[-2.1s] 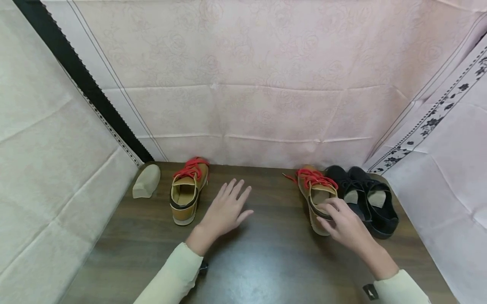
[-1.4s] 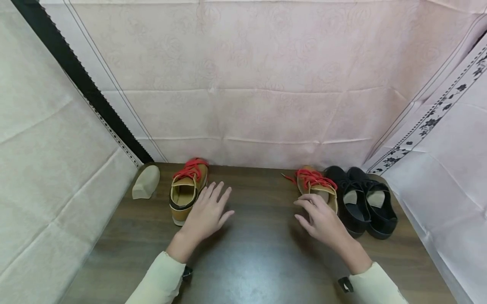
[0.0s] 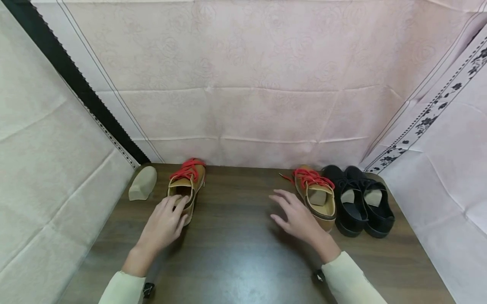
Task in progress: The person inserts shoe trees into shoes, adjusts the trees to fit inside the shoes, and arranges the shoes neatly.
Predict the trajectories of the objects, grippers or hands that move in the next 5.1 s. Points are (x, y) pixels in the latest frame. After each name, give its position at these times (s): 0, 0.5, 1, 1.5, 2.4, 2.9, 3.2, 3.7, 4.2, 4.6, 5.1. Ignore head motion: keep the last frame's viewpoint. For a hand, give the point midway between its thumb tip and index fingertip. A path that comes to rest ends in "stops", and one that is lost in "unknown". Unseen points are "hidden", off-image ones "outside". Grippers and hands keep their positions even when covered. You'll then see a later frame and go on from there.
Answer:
tan shoe with red laces: (185, 191) (185, 191) (186, 192) (187, 192) (199, 194) (208, 195) (213, 195) (224, 196) (235, 195) (240, 195) (250, 197)
left hand: (185, 207) (180, 210) (180, 209) (182, 210) (198, 212) (207, 213) (211, 214) (222, 214) (234, 214) (241, 214) (252, 217)
right hand: (269, 206) (262, 207) (256, 211) (254, 211) (257, 209) (254, 207) (250, 206) (255, 204) (262, 200) (264, 199) (266, 196)

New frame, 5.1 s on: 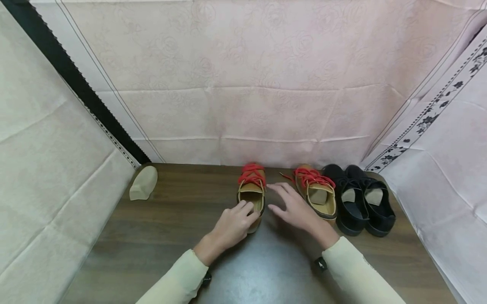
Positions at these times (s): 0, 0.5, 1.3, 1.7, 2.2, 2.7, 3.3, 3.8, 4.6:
tan shoe with red laces: (251, 197) (260, 200) (264, 207) (264, 211) stops
left hand: (253, 216) (265, 221) (271, 230) (270, 235) (271, 235) (265, 236) (238, 216) (211, 205) (183, 205)
right hand: (266, 196) (272, 194) (276, 202) (276, 206) (273, 209) stops

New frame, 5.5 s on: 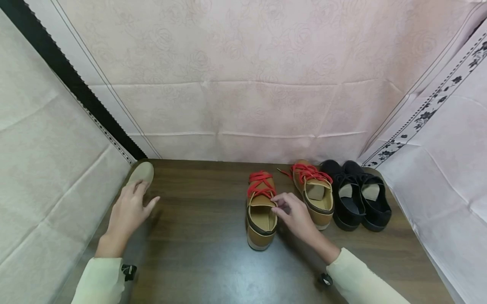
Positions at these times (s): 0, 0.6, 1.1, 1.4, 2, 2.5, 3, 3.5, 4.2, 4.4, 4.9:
beige shoe tree: (140, 178) (140, 178) (141, 177) (141, 177) (141, 177) (142, 177) (142, 179) (149, 177) (160, 174) (165, 174) (178, 177)
left hand: (151, 191) (143, 180) (138, 181) (138, 182) (136, 183) (136, 183) (136, 183) (144, 183) (157, 181) (161, 181) (173, 183)

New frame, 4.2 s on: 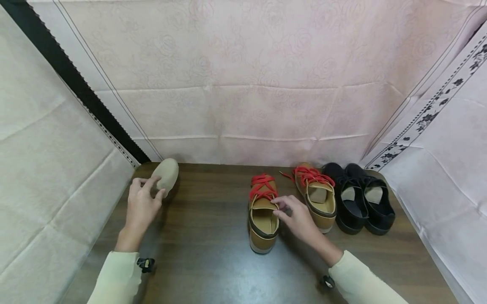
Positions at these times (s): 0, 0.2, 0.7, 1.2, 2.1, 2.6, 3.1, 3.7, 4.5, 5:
beige shoe tree: (164, 177) (168, 177) (181, 179) (194, 183) (216, 193) (224, 201) (235, 209) (243, 219) (253, 224) (258, 225)
left hand: (160, 184) (164, 184) (176, 186) (186, 188) (203, 196) (209, 201) (220, 208) (231, 217) (248, 224) (256, 225)

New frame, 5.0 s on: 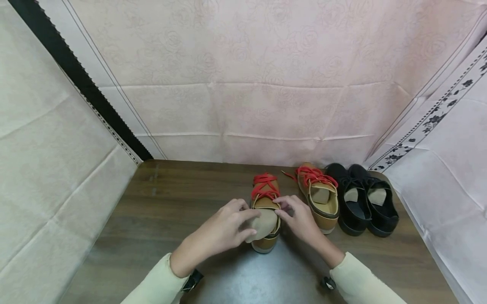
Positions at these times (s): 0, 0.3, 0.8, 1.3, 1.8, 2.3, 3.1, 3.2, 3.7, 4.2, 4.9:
beige shoe tree: (259, 225) (263, 225) (265, 226) (266, 225) (266, 225) (268, 224) (270, 221) (270, 221) (270, 220) stops
left hand: (258, 224) (265, 225) (270, 226) (271, 225) (271, 222) (275, 221) (275, 217) (275, 217) (270, 215) (270, 212) (269, 211)

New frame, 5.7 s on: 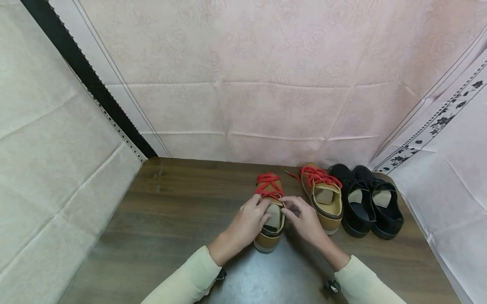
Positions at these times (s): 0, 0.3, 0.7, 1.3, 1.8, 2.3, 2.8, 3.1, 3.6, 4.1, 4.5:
right hand: (279, 205) (279, 205) (279, 206) (279, 206) (279, 205) (279, 205) (278, 205) (278, 205) (279, 205) (283, 203) (290, 202)

